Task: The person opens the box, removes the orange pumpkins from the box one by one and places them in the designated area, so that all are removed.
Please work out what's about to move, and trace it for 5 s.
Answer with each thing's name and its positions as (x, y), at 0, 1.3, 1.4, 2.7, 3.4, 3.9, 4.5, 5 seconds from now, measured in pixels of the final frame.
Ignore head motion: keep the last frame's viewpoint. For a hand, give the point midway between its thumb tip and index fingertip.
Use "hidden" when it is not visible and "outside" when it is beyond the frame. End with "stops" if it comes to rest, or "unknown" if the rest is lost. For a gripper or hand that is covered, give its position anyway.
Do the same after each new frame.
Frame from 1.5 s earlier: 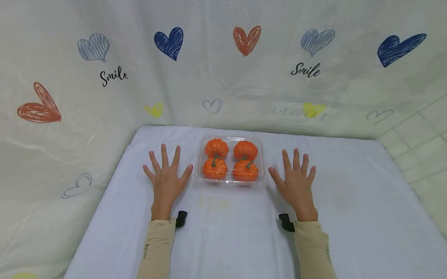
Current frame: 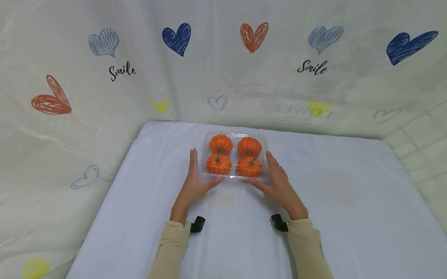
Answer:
right hand: (265, 167) (264, 167) (264, 167) (271, 165) (270, 164) (278, 155) (283, 127) (282, 120)

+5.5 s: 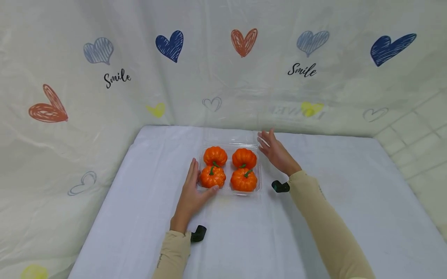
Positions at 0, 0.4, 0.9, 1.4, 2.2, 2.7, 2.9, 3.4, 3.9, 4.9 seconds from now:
small orange pumpkin: (244, 159) (244, 159) (244, 159) (244, 159) (243, 158) (243, 154) (246, 151) (253, 148) (265, 148) (277, 155)
right hand: (271, 129) (271, 135) (275, 134) (256, 140) (245, 156) (249, 150) (253, 146) (266, 140) (278, 142) (292, 149)

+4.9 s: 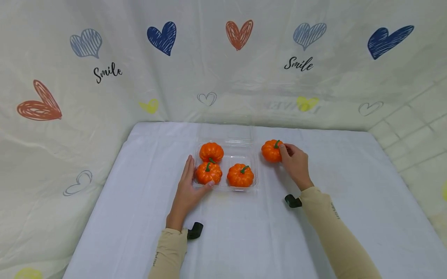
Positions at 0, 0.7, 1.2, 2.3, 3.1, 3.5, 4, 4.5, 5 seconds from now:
right hand: (288, 145) (291, 149) (296, 147) (274, 148) (245, 158) (237, 162) (234, 171) stops

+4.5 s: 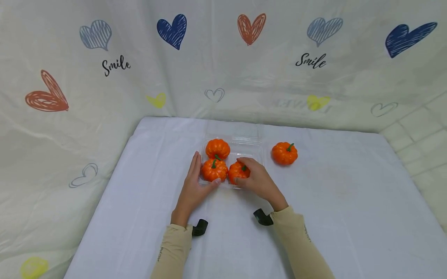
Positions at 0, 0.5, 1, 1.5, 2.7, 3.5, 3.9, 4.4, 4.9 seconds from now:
small orange pumpkin: (240, 172) (240, 170) (246, 166) (259, 164) (284, 166) (286, 174) (286, 175) stops
right hand: (241, 170) (243, 167) (248, 162) (262, 159) (288, 161) (290, 169) (290, 170) (292, 172) (299, 161)

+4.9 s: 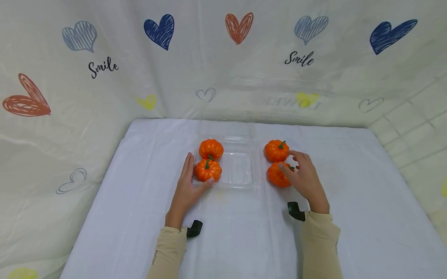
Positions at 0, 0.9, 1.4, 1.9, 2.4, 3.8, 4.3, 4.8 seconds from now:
right hand: (290, 159) (266, 151) (251, 147) (239, 139) (225, 138) (214, 149) (218, 146) (219, 146)

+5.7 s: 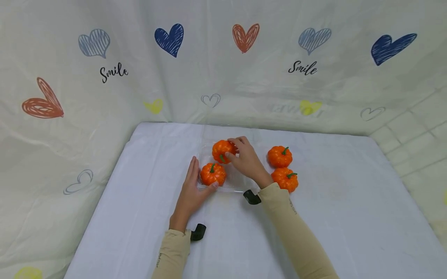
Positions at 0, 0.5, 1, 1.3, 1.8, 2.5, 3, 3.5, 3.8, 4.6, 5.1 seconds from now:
small orange pumpkin: (224, 151) (233, 151) (239, 151) (245, 151) (256, 148) (267, 147) (278, 145) (286, 145) (292, 145) (305, 147) (308, 151)
right hand: (232, 147) (241, 147) (248, 147) (255, 147) (267, 144) (281, 143) (293, 141) (302, 142) (309, 143) (324, 145) (325, 150)

